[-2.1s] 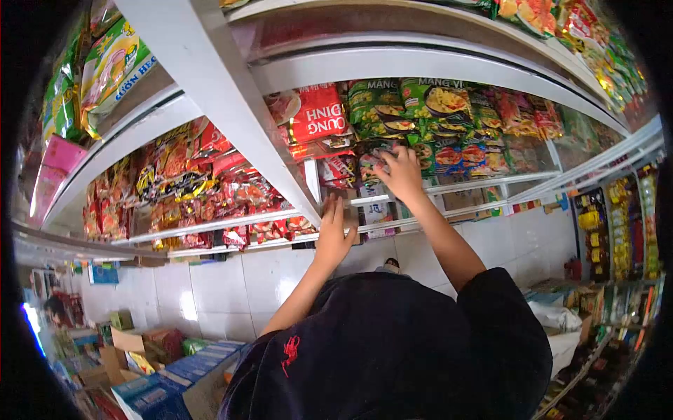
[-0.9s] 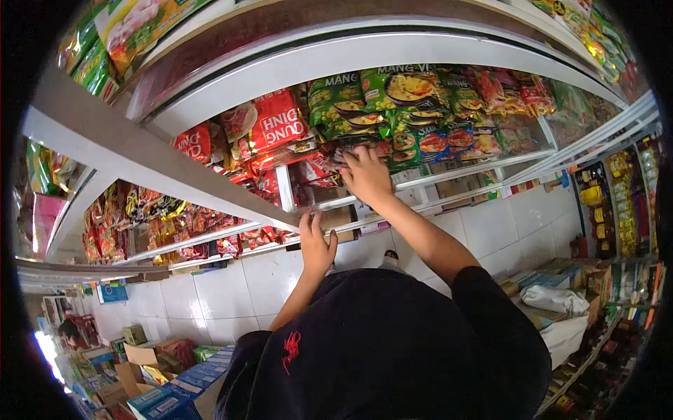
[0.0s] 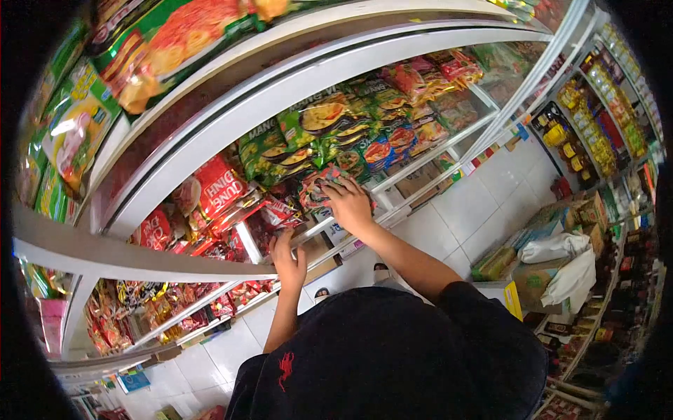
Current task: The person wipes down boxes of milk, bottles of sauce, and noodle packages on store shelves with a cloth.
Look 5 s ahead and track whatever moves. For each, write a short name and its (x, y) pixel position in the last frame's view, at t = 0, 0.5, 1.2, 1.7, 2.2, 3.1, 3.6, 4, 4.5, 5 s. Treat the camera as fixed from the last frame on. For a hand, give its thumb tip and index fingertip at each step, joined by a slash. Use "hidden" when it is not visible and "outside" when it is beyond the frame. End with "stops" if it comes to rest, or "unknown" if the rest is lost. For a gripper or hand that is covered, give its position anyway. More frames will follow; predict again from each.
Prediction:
multicolored woven cloth: (321, 188) (430, 134) (481, 98) (466, 106) (395, 174) (325, 245) (379, 205) (453, 149) (469, 173) (456, 155)
left hand: (300, 247)/(292, 230) (353, 199)/(357, 189) (395, 184)/(391, 157) (392, 187)/(390, 157) (380, 174)/(374, 159) (303, 254)/(285, 229) (299, 242)/(286, 226) (354, 187)/(339, 175) (350, 189)/(340, 175) (446, 170)/(428, 158)
right hand: (336, 198)/(329, 184) (430, 140)/(428, 132) (481, 101)/(481, 95) (461, 103)/(466, 100) (398, 183)/(401, 171) (330, 214)/(316, 213) (399, 175)/(379, 171) (463, 133)/(450, 129) (484, 150)/(471, 148) (466, 135)/(454, 134)

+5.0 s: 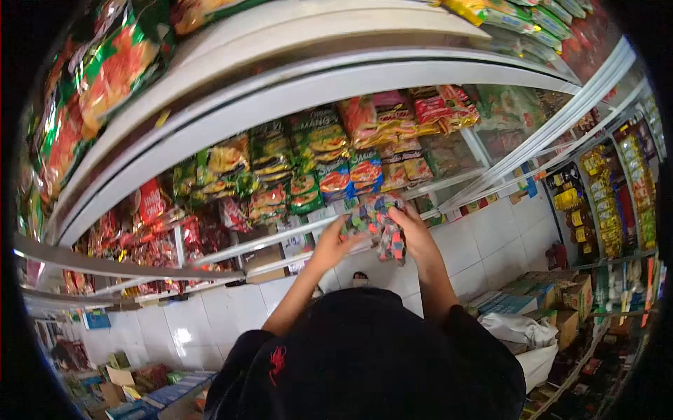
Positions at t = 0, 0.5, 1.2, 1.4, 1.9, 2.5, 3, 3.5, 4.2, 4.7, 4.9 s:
multicolored woven cloth: (379, 224) (300, 273) (302, 276) (298, 259) (314, 264) (299, 249) (306, 240) (286, 243) (306, 235) (356, 263) (342, 239)
left hand: (362, 237)/(351, 216) (289, 257)/(290, 231) (293, 291)/(290, 242) (273, 291)/(263, 239) (288, 244)/(315, 246) (248, 229)/(250, 233) (256, 245)/(258, 241) (230, 226)/(230, 212) (245, 233)/(245, 220) (322, 268)/(336, 257) (290, 250)/(296, 235)
right hand: (391, 206)/(382, 199) (342, 246)/(339, 252) (324, 240)/(309, 240) (346, 230)/(336, 219) (310, 275)/(307, 249) (361, 223)/(359, 222) (367, 221)/(374, 211) (355, 230)/(348, 217) (375, 228)/(378, 211) (383, 232)/(386, 212) (407, 223)/(409, 204)

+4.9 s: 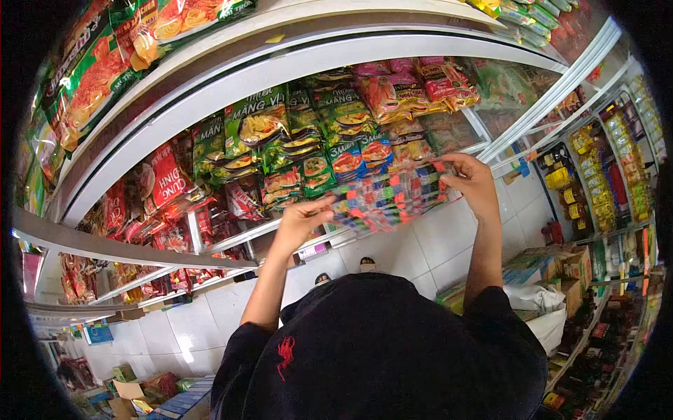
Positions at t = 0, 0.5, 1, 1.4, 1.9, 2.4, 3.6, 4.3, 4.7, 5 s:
multicolored woven cloth: (385, 197) (365, 179) (350, 236) (357, 232) (351, 227) (472, 134) (372, 197) (533, 243) (559, 213) (575, 208)
left hand: (332, 214)/(336, 200) (274, 190)/(275, 185) (297, 208)/(323, 208) (312, 237)/(309, 214) (345, 211)/(348, 176) (329, 223)/(318, 187) (341, 241)/(340, 218) (536, 242)/(530, 234) (563, 214)/(559, 210) (574, 209)/(574, 205)
right hand: (443, 177)/(443, 161) (450, 165)/(453, 157) (379, 184)/(362, 189) (397, 212)/(405, 187) (364, 239)/(363, 220) (475, 140)/(472, 130) (373, 213)/(377, 201) (539, 250)/(537, 246) (564, 220)/(562, 221) (578, 229)/(576, 229)

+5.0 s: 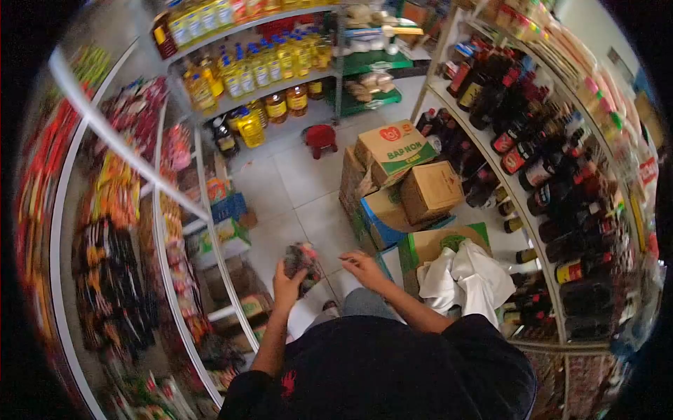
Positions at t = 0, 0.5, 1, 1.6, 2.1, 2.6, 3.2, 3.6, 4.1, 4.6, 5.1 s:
multicolored woven cloth: (302, 265) (355, 177) (385, 144) (419, 132) (404, 137) (380, 145) (377, 148) (398, 147) (432, 138) (387, 140) (381, 129)
left hand: (305, 272)/(296, 260) (348, 181)/(347, 169) (379, 140)/(388, 137) (412, 130)/(422, 129) (398, 132)/(408, 133) (375, 146)/(384, 146) (394, 134)/(400, 131) (396, 134)/(404, 125) (399, 133)/(406, 123) (397, 135)/(404, 126) (380, 125)/(383, 133)
right hand: (345, 265)/(343, 260) (387, 196)/(397, 193) (379, 169)/(407, 180) (377, 171)/(407, 181) (377, 168)/(407, 178) (373, 143)/(391, 142) (375, 155)/(386, 149) (401, 153)/(406, 149) (433, 145)/(439, 142) (389, 146)/(397, 143) (385, 130)/(391, 131)

